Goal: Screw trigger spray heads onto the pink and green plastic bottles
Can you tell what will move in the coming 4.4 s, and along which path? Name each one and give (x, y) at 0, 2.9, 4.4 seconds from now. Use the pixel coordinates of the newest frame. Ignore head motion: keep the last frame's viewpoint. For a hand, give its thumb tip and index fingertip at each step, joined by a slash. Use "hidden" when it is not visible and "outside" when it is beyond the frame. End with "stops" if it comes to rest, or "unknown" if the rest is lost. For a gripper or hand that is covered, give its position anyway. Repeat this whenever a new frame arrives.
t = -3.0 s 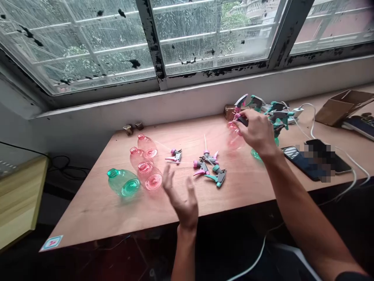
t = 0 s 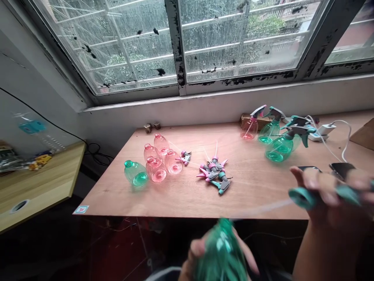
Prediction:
green plastic bottle: (221, 256) (140, 144) (140, 144)
green plastic bottle: (292, 139) (289, 141) (111, 205)
teal and grey spray head: (298, 122) (297, 120) (224, 170)
left hand: (210, 234)/(242, 238) (136, 173)/(115, 178) (114, 202)/(102, 205)
right hand: (346, 188)/(300, 168) (286, 112)/(297, 121) (220, 178)/(217, 170)

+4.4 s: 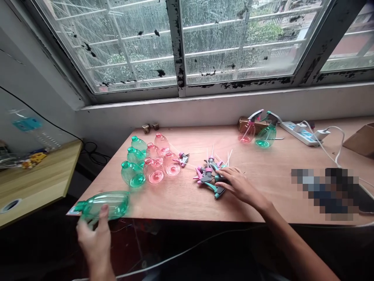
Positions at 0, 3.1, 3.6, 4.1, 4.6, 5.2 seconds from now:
pink plastic bottle: (247, 132) (147, 246) (163, 133) (176, 151) stops
green plastic bottle: (106, 206) (114, 179) stops
green plastic bottle: (265, 137) (265, 137) (265, 137) (265, 137) (261, 142) (252, 208)
pink and grey spray head: (255, 116) (211, 133) (206, 144) hidden hidden hidden
teal and grey spray head: (272, 118) (272, 118) (272, 118) (272, 118) (269, 126) (279, 181)
left hand: (110, 203)/(97, 206) (137, 235)/(188, 246) (171, 135)/(158, 123) (178, 144)/(175, 141) (176, 161)/(174, 146) (270, 219)/(249, 185)
right hand: (217, 181)/(214, 173) (213, 137)/(211, 134) (205, 147)/(203, 147) (206, 173)/(200, 169) (269, 119)/(274, 123) (264, 180)/(267, 179)

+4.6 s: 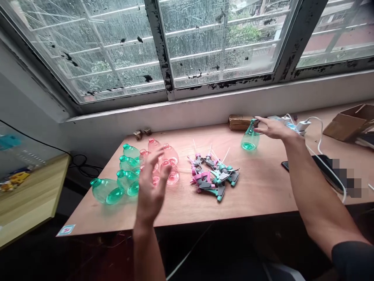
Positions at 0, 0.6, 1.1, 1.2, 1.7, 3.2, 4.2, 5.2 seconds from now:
green plastic bottle: (251, 138) (250, 204) (223, 266) (179, 231) (118, 203) (126, 192) stops
teal and grey spray head: (257, 123) (269, 174) (308, 162) (254, 156) (213, 165) hidden hidden hidden
left hand: (170, 166)/(166, 151) (266, 211)/(243, 181) (210, 241)/(237, 229) (161, 219)/(181, 210) (129, 195)/(101, 201) (173, 199)/(169, 190) (176, 196)/(171, 190) (178, 186)/(163, 175)
right hand: (255, 116)/(261, 119) (255, 175)/(258, 173) (323, 163)/(287, 143) (257, 160)/(255, 152) (207, 174)/(203, 164) (240, 182)/(243, 173) (243, 178)/(244, 172) (192, 205)/(192, 189)

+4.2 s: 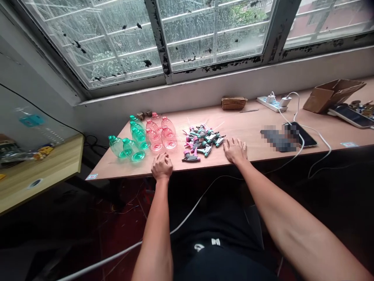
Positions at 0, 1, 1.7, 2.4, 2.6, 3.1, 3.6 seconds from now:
pink plastic bottle: (169, 139) (167, 139) (169, 141) (173, 147) (175, 149) (183, 153) (187, 154)
pink and grey spray head: (191, 158) (191, 158) (191, 152) (222, 146) (221, 146) (214, 149) (213, 151)
left hand: (171, 155)/(167, 151) (172, 146)/(160, 137) (175, 144)/(161, 135) (166, 143)/(166, 139) (167, 144)/(169, 142) (174, 145)/(176, 143) (178, 144)/(181, 141)
right hand: (225, 143)/(227, 139) (182, 156)/(182, 147) (185, 155)/(185, 144) (223, 135)/(219, 137) (222, 135)/(218, 139) (206, 148)/(207, 143) (205, 148)/(206, 148)

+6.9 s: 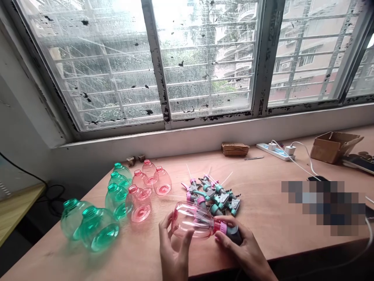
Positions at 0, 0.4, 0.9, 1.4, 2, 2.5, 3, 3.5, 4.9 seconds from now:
pink plastic bottle: (193, 220) (197, 214) (196, 213) (195, 219) (197, 220) (199, 213) (196, 215) (196, 219) (197, 221)
left hand: (186, 226)/(173, 213) (193, 228)/(178, 210) (189, 228)/(176, 213) (186, 226)/(175, 215) (191, 232)/(175, 213) (188, 229)/(178, 211) stops
right hand: (216, 231)/(214, 222) (221, 224)/(218, 218) (221, 224)/(218, 219) (220, 228)/(217, 219) (222, 226)/(221, 220) (222, 225)/(220, 219) (221, 229)/(220, 220) (219, 234)/(219, 221) (221, 233)/(220, 222)

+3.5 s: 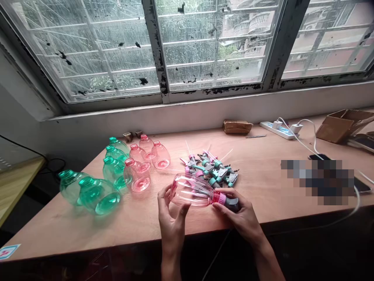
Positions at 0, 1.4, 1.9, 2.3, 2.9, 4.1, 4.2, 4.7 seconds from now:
left hand: (187, 198)/(171, 185) (186, 199)/(173, 186) (186, 200)/(175, 183) (190, 196)/(179, 182) (187, 197)/(175, 182) (188, 198)/(168, 181) stops

